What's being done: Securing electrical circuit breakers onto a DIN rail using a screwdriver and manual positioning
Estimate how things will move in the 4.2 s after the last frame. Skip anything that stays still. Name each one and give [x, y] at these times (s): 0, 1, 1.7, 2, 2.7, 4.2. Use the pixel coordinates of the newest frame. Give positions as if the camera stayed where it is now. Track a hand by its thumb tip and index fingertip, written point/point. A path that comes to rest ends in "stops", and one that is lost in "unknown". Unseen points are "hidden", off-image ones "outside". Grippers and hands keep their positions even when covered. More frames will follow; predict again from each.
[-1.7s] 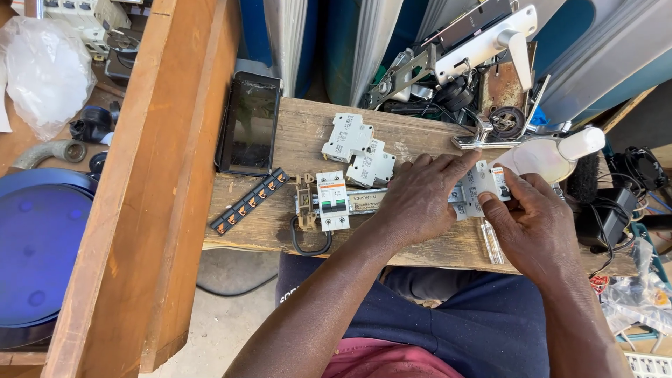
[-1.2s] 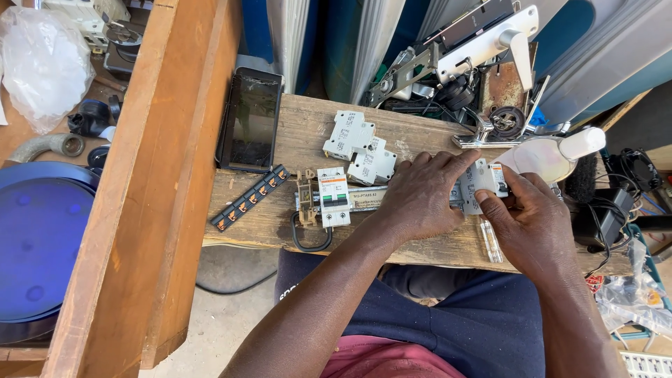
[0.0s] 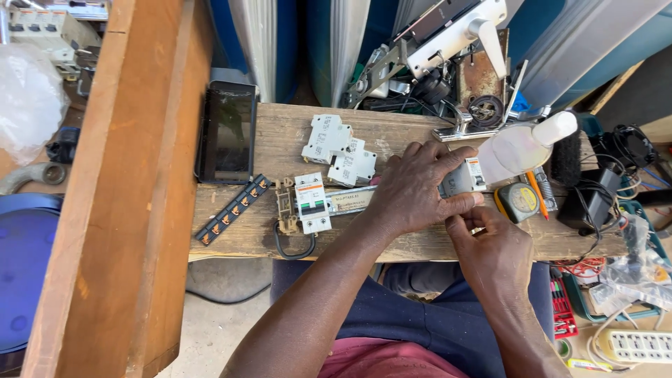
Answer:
clear-handled screwdriver: hidden [472, 211] [585, 241] [590, 213] [535, 199] [539, 197]
right hand: [452, 213]/[462, 212] [474, 220]/[485, 197] [547, 246]/[528, 277] [548, 209]/[535, 213] [506, 202]/[488, 199] [512, 199]/[489, 203]

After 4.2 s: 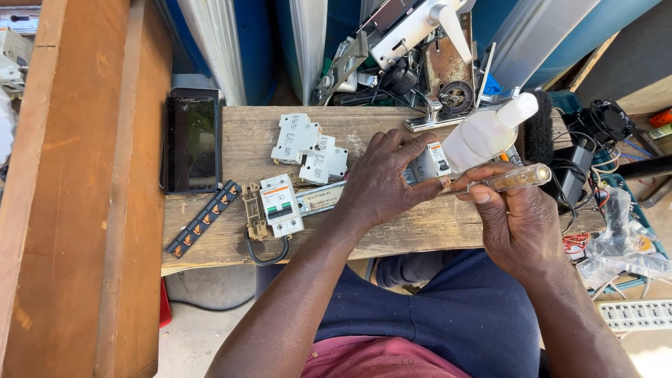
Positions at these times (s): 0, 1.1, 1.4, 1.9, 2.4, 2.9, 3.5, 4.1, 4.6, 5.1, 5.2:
white single-pole circuit breaker: [429, 164] [432, 167] [429, 166] [424, 169] [425, 168] [414, 169] [397, 177] [329, 198] [330, 205] stops
clear-handled screwdriver: [502, 182] [511, 190] [505, 191] [501, 191] [497, 150] [436, 165] [421, 177] [347, 207] [349, 230] stops
metal DIN rail with double-pole breaker: [331, 195] [331, 196] [330, 196] [328, 197] [325, 195] [376, 182] [350, 199] [378, 195] [349, 204] [369, 201] [369, 201]
left hand: [443, 184]/[436, 131] [439, 189]/[443, 131] [433, 188]/[438, 135] [430, 191]/[430, 141] [421, 185]/[425, 127] [361, 204]/[376, 176] [325, 243]/[300, 165] [307, 248]/[300, 189] [308, 250]/[301, 192] stops
right hand: [477, 186]/[458, 191] [485, 189]/[460, 190] [483, 190]/[461, 188] [476, 192]/[452, 191] [482, 170]/[475, 167] [412, 167]/[430, 159] [397, 186]/[401, 181] [323, 217]/[339, 199] [334, 249]/[338, 181] [336, 243]/[335, 194] [334, 243]/[330, 195]

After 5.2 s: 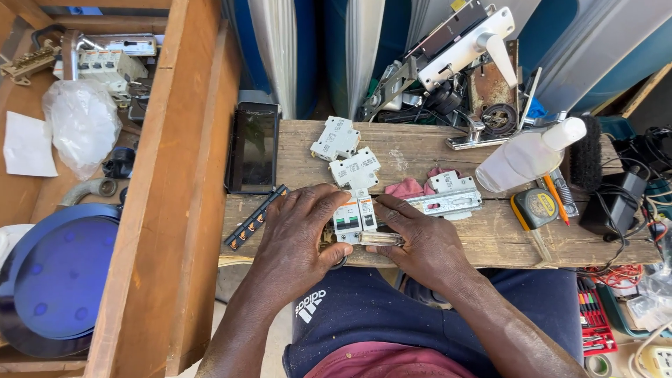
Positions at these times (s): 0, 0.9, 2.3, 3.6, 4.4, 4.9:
white single-pole circuit breaker: [355, 169] [355, 169] [355, 169] [355, 169] [359, 167] [375, 168]
clear-handled screwdriver: [381, 238] [384, 242] [421, 198] [418, 197] [376, 151] [397, 140]
metal DIN rail with double-pole breaker: [407, 209] [428, 202] [458, 193] [439, 184] [502, 203] [502, 203]
left hand: [348, 252]/[349, 197] [366, 254]/[369, 189] [346, 254]/[340, 186] [367, 250]/[346, 187] [326, 175]/[335, 159] [341, 169]/[348, 136]
right hand: [370, 247]/[368, 202] [379, 248]/[373, 202] [412, 211]/[394, 189] [399, 198]/[389, 189] [357, 179]/[380, 154] [403, 164]/[403, 148]

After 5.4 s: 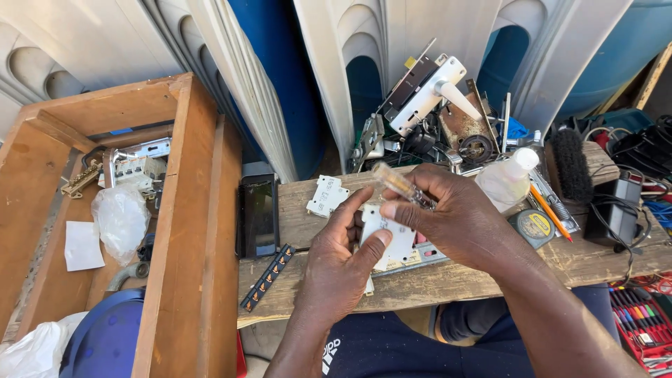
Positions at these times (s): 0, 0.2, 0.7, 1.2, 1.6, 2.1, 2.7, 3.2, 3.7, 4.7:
white single-pole circuit breaker: [386, 235] [382, 235] [382, 238] [381, 249] [389, 245] [501, 254] [486, 234] [481, 231] [479, 229] [469, 228]
clear-handled screwdriver: [404, 187] [491, 195] [511, 253] [493, 234] [534, 240] [544, 234] [513, 217] [505, 214] [495, 215] [492, 222]
metal DIN rail with double-pole breaker: [415, 257] [415, 257] [415, 257] [415, 257] [415, 257] [415, 257] [367, 268] [360, 269] [354, 272] [344, 278]
left hand: [386, 232]/[372, 187] [367, 223]/[367, 204] [362, 230]/[363, 205] [363, 241]/[357, 215] [373, 236]/[367, 216] [467, 246]/[454, 210] [465, 261]/[453, 232] [467, 261]/[454, 231] [465, 258]/[452, 233] [488, 257]/[467, 194]
right hand: [387, 204]/[385, 198] [480, 186]/[445, 193] [500, 261]/[471, 247] [499, 227]/[478, 238] [546, 222]/[519, 244] [510, 249]/[515, 248] [487, 235]/[513, 233] [478, 235]/[503, 221] [475, 237]/[506, 235] [467, 236]/[494, 244]

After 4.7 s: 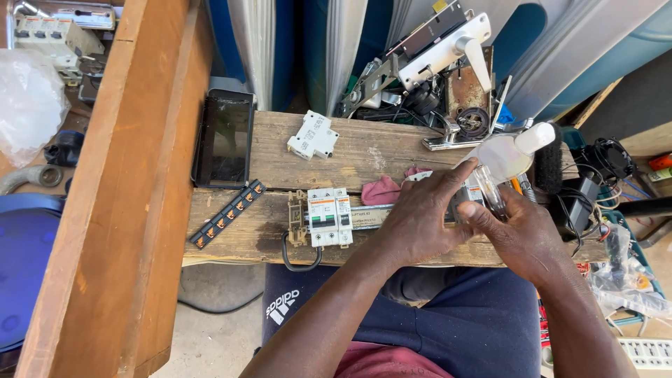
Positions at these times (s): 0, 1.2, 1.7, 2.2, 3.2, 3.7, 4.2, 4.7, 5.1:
white single-pole circuit breaker: [472, 194] [471, 201] [465, 205] [467, 203] [451, 199] [370, 210] [357, 216] [355, 209] [358, 219]
clear-handled screwdriver: [490, 193] [553, 218] [548, 240] [601, 268] [477, 217] [385, 232] [391, 226] [383, 226] [422, 225]
metal DIN rail with double-pole breaker: [370, 216] [373, 215] [371, 215] [379, 214] [382, 215] [392, 213] [375, 214] [421, 208] [376, 216]
left hand: [481, 226]/[475, 160] [480, 222]/[481, 174] [467, 229]/[476, 183] [468, 228]/[476, 171] [343, 257]/[326, 191] [345, 256]/[328, 191] [343, 255]/[327, 187] [357, 246]/[349, 193] [356, 246]/[348, 198]
right hand: [466, 203]/[481, 216] [557, 231]/[532, 210] [548, 250]/[526, 227] [594, 255]/[590, 236] [454, 220]/[458, 203] [365, 236]/[379, 217] [385, 235]/[367, 211] [359, 231]/[354, 223] [387, 237]/[392, 222]

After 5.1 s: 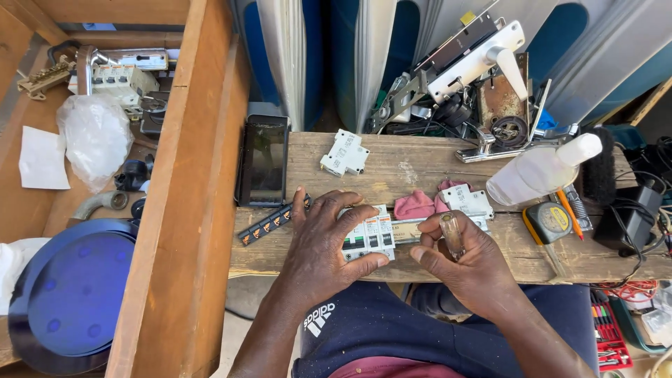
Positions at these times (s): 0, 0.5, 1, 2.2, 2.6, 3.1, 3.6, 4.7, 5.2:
white single-pole circuit breaker: [344, 153] [344, 153] [344, 153] [432, 180] [484, 216] [509, 229] [533, 236] [514, 215] [503, 210]
clear-handled screwdriver: [453, 237] [457, 238] [469, 242] [501, 210] [528, 231] [559, 232] [572, 246] [540, 215] [529, 209]
metal DIN rail with double-pole breaker: [404, 231] [404, 230] [407, 228] [435, 224] [435, 224] [435, 224] [435, 224] [403, 229] [400, 227]
left hand: [386, 259]/[377, 213] [386, 256]/[376, 213] [386, 257]/[376, 213] [409, 217]/[427, 137] [474, 253]/[487, 168] [487, 260]/[495, 211] [514, 269]/[508, 268] [474, 236]/[466, 206] [474, 235]/[466, 206]
right hand: [417, 250]/[422, 234] [429, 247]/[423, 230] [443, 247]/[433, 234] [465, 211]/[456, 192] [494, 221]/[486, 192] [524, 216]/[513, 197] [533, 262]/[531, 204] [513, 234]/[508, 188] [505, 232]/[499, 185]

